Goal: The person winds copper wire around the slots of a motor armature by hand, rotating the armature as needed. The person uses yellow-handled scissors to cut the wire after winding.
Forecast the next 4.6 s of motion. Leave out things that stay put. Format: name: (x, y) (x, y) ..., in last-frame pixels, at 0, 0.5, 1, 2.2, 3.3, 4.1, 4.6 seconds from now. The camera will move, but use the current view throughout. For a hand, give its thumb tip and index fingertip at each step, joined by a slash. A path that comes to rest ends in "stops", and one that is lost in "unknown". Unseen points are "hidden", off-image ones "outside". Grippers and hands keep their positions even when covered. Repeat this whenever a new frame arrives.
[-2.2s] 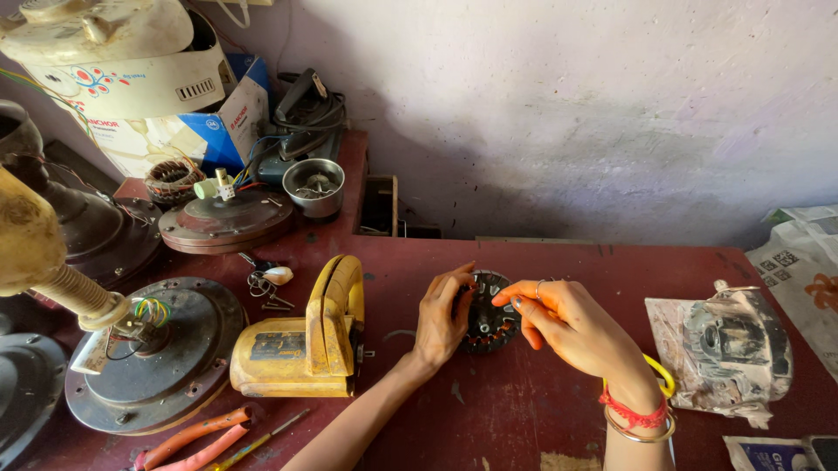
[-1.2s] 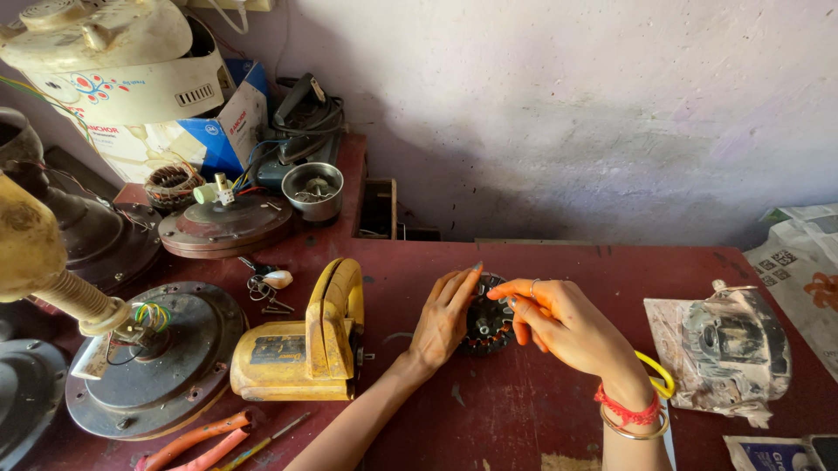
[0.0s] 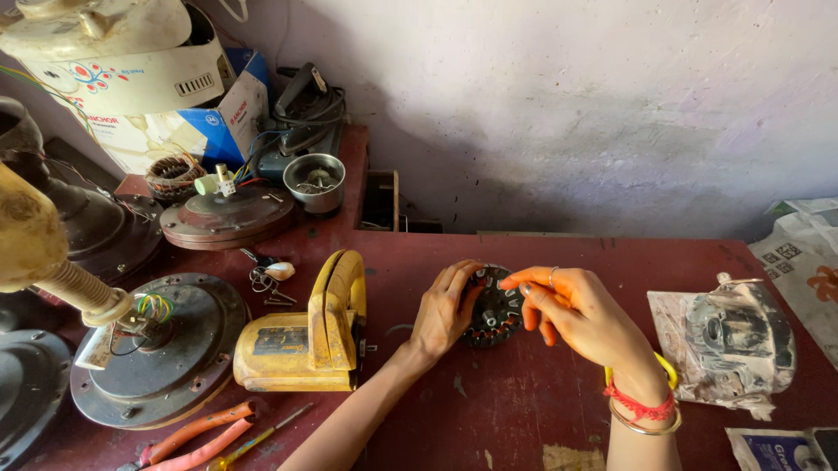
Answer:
thin copper wire: (516, 290) (522, 284) (522, 282) (531, 310) (474, 274) (480, 315) (478, 283)
right hand: (530, 291)/(504, 289) (537, 283)/(512, 281) (531, 283)/(508, 281) (510, 252)/(491, 250) (487, 283)/(482, 272) (486, 323)/(486, 316) (490, 287)/(494, 287)

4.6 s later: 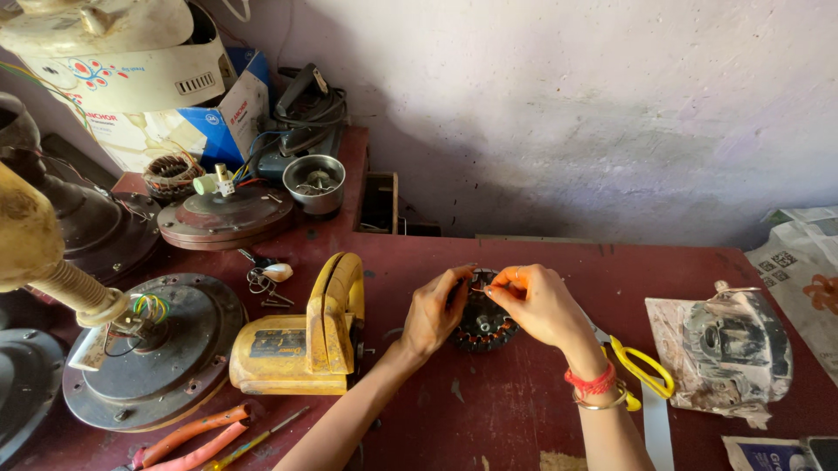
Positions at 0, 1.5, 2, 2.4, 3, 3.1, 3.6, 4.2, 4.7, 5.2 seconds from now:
thin copper wire: (478, 288) (465, 292) (465, 292) (465, 293) (466, 293) (466, 293) (472, 280) (519, 325) (520, 328) (533, 321)
left hand: (465, 286)/(467, 271) (465, 288)/(469, 261) (468, 291)/(471, 264) (468, 292)/(471, 264) (466, 292)/(471, 265) (466, 293)/(470, 266) (458, 293)/(465, 268) (462, 286)/(466, 258) (471, 293)/(469, 261) (479, 302)/(476, 261)
right hand: (490, 292)/(493, 292) (469, 292)/(469, 289) (473, 294)/(471, 290) (475, 295)/(471, 290) (475, 295)/(469, 291) (475, 295)/(469, 290) (482, 277)/(468, 283) (499, 262)/(477, 252) (498, 262)/(477, 252) (512, 266)/(484, 257)

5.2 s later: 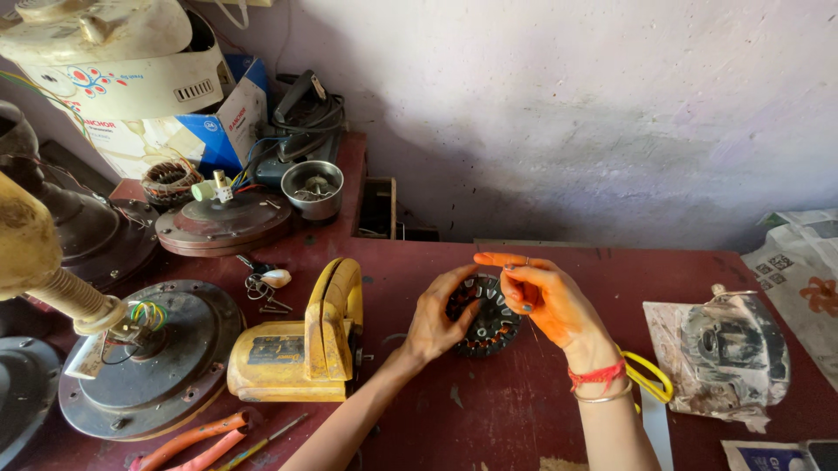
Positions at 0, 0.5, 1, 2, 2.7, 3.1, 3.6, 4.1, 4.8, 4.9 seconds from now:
thin copper wire: (530, 324) (535, 324) (527, 320) (512, 329) (497, 287) (489, 297) (481, 329) (476, 332) (519, 334) (518, 335)
left hand: (477, 306)/(473, 265) (477, 319)/(487, 288) (464, 290)/(461, 270) (459, 291)/(459, 272) (467, 293)/(469, 277) (465, 289)/(467, 289) (462, 292)/(457, 261) (474, 291)/(453, 256) (456, 281)/(450, 274) (456, 280)/(448, 273)
right hand: (509, 270)/(481, 261) (512, 269)/(484, 261) (506, 272)/(479, 261) (488, 269)/(469, 250) (497, 277)/(482, 272) (503, 295)/(493, 292) (490, 328)/(483, 326) (488, 335)/(472, 334) (501, 257)/(480, 255) (500, 258)/(479, 253)

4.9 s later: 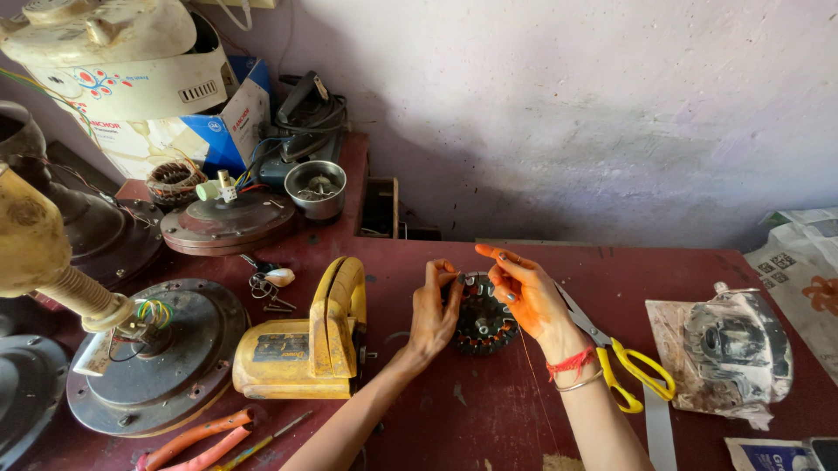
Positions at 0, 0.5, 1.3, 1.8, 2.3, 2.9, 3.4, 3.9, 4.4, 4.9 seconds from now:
thin copper wire: (520, 332) (514, 338) (534, 341) (484, 280) (478, 284) (473, 320) (474, 326) (488, 337) (548, 310) (534, 317)
left hand: (458, 278)/(450, 271) (467, 283)/(466, 261) (472, 286)/(472, 279) (477, 299)/(468, 285) (477, 299)/(472, 285) (480, 298)/(460, 267) (487, 299)/(464, 273) (467, 285)/(465, 269) (468, 281)/(469, 272) (465, 276)/(466, 283)
right hand: (502, 256)/(481, 251) (491, 266)/(471, 255) (496, 276)/(480, 270) (493, 282)/(490, 279) (486, 285)/(484, 284) (482, 326)/(480, 321) (488, 330)/(477, 335) (504, 335)/(497, 355) (571, 238)/(527, 236) (514, 256)/(495, 232)

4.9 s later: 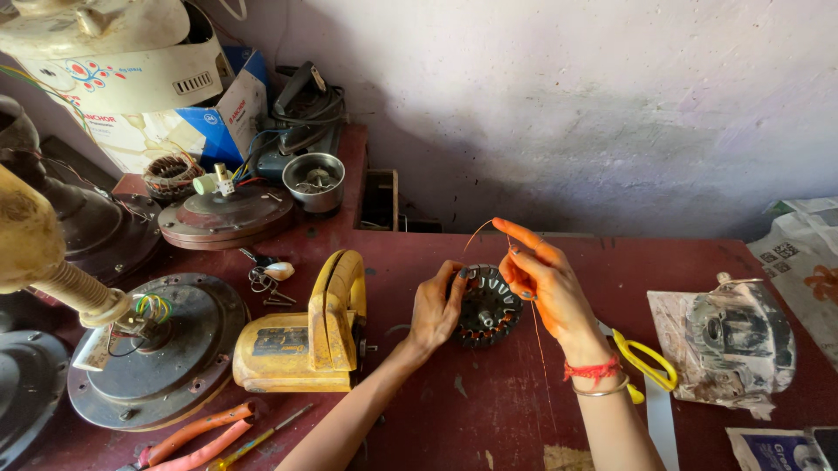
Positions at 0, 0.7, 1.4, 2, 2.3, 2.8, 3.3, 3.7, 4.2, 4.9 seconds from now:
thin copper wire: (534, 311) (525, 326) (525, 327) (493, 287) (487, 298) (489, 300) (487, 301) (486, 297) (486, 307) (487, 331)
left hand: (464, 270)/(466, 277) (451, 268)/(462, 281) (445, 265)/(458, 270) (443, 272)/(447, 267) (441, 272)/(453, 269) (440, 280)/(464, 267) (441, 278)/(464, 274) (440, 276)/(464, 273) (442, 274)/(463, 278) (454, 272)/(464, 272)
right hand: (514, 250)/(495, 225) (503, 262)/(481, 242) (500, 265)/(476, 249) (510, 290)/(498, 286) (499, 307)/(486, 291) (500, 307)/(485, 292) (497, 313)/(485, 291) (496, 311)/(485, 286) (498, 313)/(486, 299) (500, 341)/(477, 331)

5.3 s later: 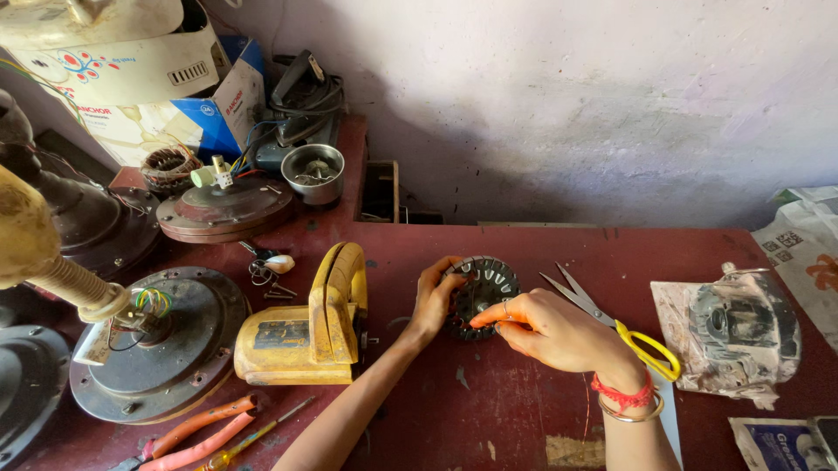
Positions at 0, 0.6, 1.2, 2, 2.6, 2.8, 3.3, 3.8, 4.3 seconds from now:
yellow-handled scissors: (615, 327) (615, 327) (605, 321) (572, 271) (533, 291) (511, 293) (562, 263) (615, 247) (573, 254)
thin copper wire: (484, 324) (454, 337) (481, 371) stops
left hand: (458, 277)/(468, 275) (478, 281)/(474, 271) stops
right hand: (502, 333)/(475, 323) (461, 354)/(467, 360) (569, 305)/(579, 286) (584, 230)/(581, 219) (534, 236)/(513, 216) (534, 255)/(507, 223) (617, 222)/(606, 195) (530, 234)/(514, 229) (493, 272)/(481, 263)

